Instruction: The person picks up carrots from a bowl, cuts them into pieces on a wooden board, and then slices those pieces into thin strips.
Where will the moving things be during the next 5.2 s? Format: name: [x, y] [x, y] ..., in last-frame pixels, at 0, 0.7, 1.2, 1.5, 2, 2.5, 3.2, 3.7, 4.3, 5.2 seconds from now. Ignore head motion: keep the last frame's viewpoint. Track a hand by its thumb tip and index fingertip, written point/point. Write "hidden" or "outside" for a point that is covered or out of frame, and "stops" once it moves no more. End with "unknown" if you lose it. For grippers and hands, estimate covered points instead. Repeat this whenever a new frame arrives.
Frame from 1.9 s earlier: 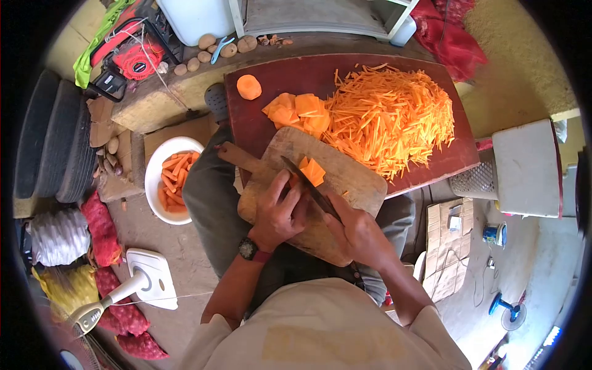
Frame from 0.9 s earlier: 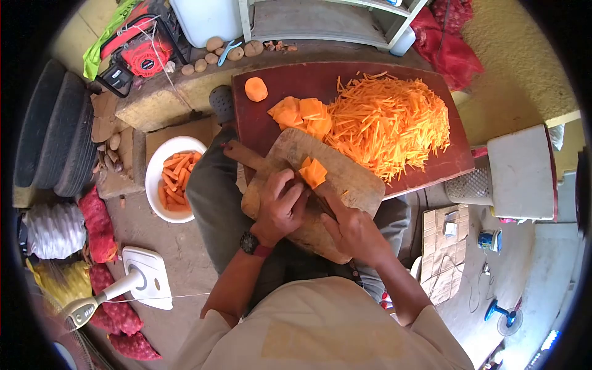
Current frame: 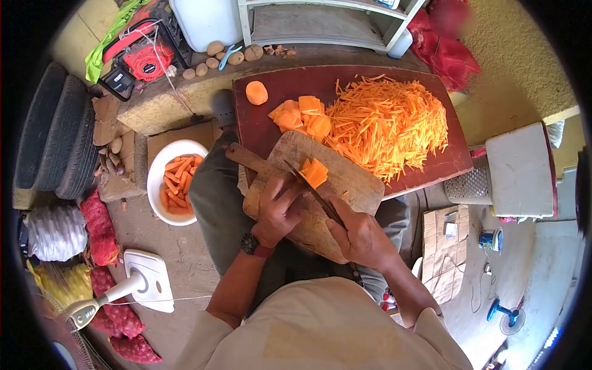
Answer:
cleaver with wooden handle: [314, 192] [315, 194] [316, 199] [317, 195] [313, 197] [322, 201] [324, 205] [322, 197] [314, 194] [319, 205]
right hand: [330, 225]/[330, 198] [332, 224]/[330, 196] [329, 229]/[330, 205] [332, 221]/[330, 201] [329, 230]/[329, 206] [336, 226]/[336, 210] [334, 233]/[334, 217] [337, 229]/[335, 212] [333, 225]/[331, 210] [333, 232]/[335, 216]

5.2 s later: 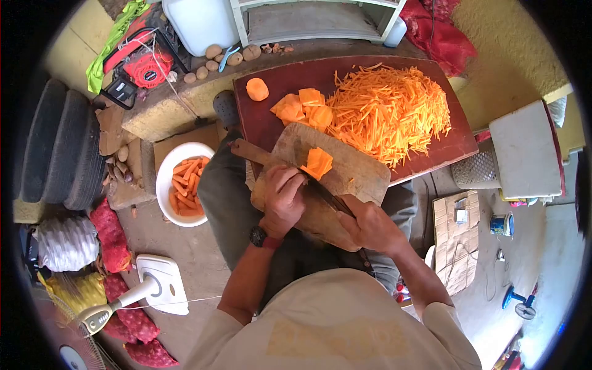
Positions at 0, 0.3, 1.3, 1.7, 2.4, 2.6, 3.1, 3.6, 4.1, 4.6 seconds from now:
cleaver with wooden handle: [325, 192] [344, 174] [354, 155] [352, 166] [349, 165] [353, 165] [355, 164] [354, 163] [353, 164] [352, 179]
peeled carrot chunk: [316, 165] [316, 163] [311, 109] [310, 114] stops
peeled carrot chunk: [257, 89] [257, 89] [257, 89] [257, 89] [257, 89] [257, 89] [257, 89] [259, 88] [313, 158] [319, 183]
left hand: [296, 184]/[303, 176] [311, 181]/[309, 167] [306, 125]/[312, 105] [299, 138]/[303, 122] [293, 142]/[298, 120] [295, 135]/[299, 114] [285, 111]/[285, 95] [264, 94]/[254, 69] [318, 168]/[313, 135] [327, 197]/[320, 175]
right hand: [340, 218]/[342, 202] [361, 206]/[359, 194] [365, 155]/[355, 159] [364, 171]/[353, 172] [364, 171]/[353, 169] [366, 171]/[358, 171] [368, 173]/[356, 168] [369, 172]/[356, 167] [367, 170]/[356, 164] [367, 207]/[359, 200]

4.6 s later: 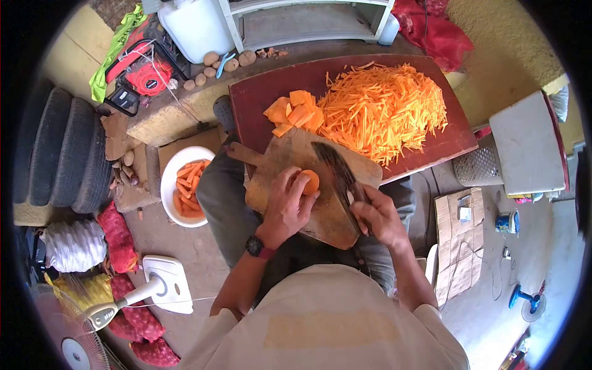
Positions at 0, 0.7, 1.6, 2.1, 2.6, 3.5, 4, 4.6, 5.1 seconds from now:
cleaver with wooden handle: [339, 178] [328, 185] [329, 190] [318, 176] [326, 193] [322, 190] [320, 192] [320, 196] [312, 181]
right hand: [355, 205]/[348, 198] [346, 221]/[344, 199] [349, 224]/[347, 203] [329, 199]/[327, 178] [348, 229]/[345, 206] [341, 226]/[340, 202] [341, 229]/[339, 207] [339, 232]/[338, 205] [326, 209]/[324, 186]

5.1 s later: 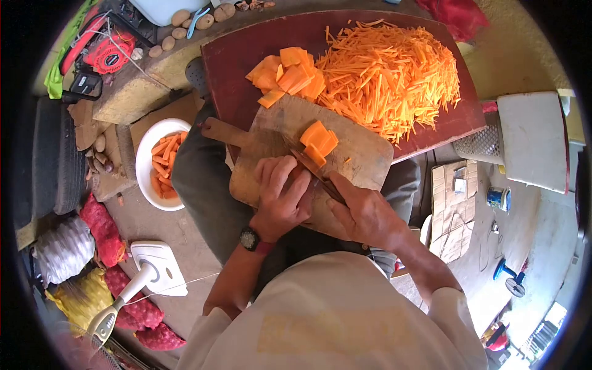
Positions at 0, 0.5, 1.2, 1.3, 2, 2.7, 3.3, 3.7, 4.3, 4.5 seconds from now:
cleaver with wooden handle: [314, 170] [328, 194] [316, 169] [318, 175] [313, 179] [324, 197] [312, 176] [321, 194] [319, 187] [319, 197]
left hand: [307, 185]/[309, 172] [304, 185]/[311, 170] [304, 183]/[309, 172] [303, 182]/[308, 170] [299, 185]/[307, 174] stops
right hand: [332, 206]/[330, 176] [355, 235]/[349, 209] [331, 198]/[330, 170] [335, 211]/[335, 178] [327, 207]/[325, 178] [350, 237]/[345, 211] [329, 205]/[327, 176] [339, 230]/[339, 203] [345, 225]/[339, 200] [340, 235]/[339, 206]

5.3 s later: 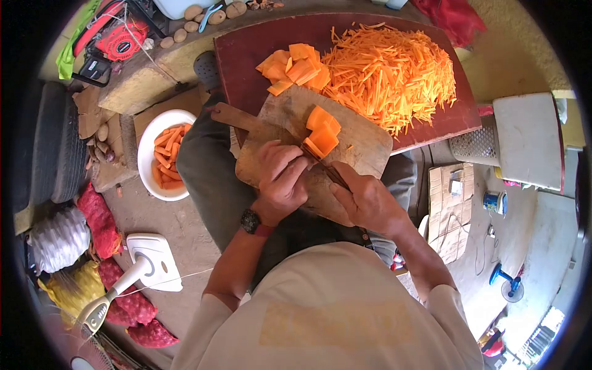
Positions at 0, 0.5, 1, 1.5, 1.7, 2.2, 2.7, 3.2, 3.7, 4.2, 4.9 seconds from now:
cleaver with wooden handle: [320, 163] [324, 174] [318, 166] [321, 169] [319, 168] [314, 164] [317, 164] [321, 160] [318, 163] [317, 162] [311, 164]
right hand: [333, 191]/[334, 163] [339, 209]/[340, 180] [330, 188]/[329, 163] [340, 210]/[341, 182] [340, 209]/[341, 183] [328, 187]/[327, 163] [341, 202]/[338, 176] [345, 200]/[344, 179] [342, 201]/[341, 178] [344, 202]/[342, 179] [329, 190]/[324, 169]

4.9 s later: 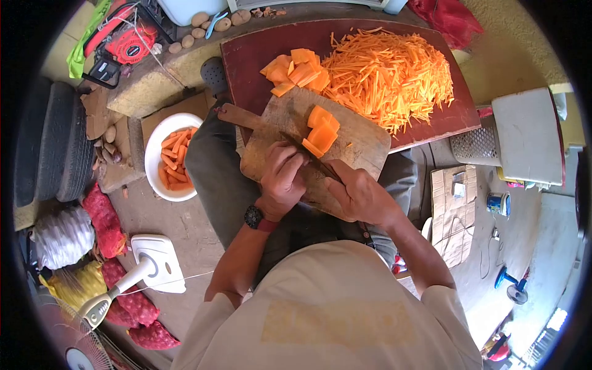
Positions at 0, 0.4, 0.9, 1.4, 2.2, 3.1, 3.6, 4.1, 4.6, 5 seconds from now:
cleaver with wooden handle: [312, 158] [348, 143] [351, 167] [343, 137] [341, 121] [339, 122] [335, 121] stops
peeled carrot chunk: [317, 142] [319, 139] [325, 126] [320, 94] [313, 66] [301, 69] stops
left hand: [294, 164]/[303, 154] [320, 165]/[315, 143] [321, 153]/[322, 123] [312, 114]/[321, 85] [308, 79]/[312, 54] [287, 97]/[286, 91] [207, 175]/[212, 177] [191, 169]/[190, 168] [211, 158]/[204, 154] [206, 155]/[203, 151]
right hand: [328, 182]/[324, 163] [365, 177]/[356, 166] [370, 165]/[358, 169] [359, 129]/[350, 139] [362, 118]/[349, 123] [364, 119]/[345, 121] [363, 118]/[341, 116] stops

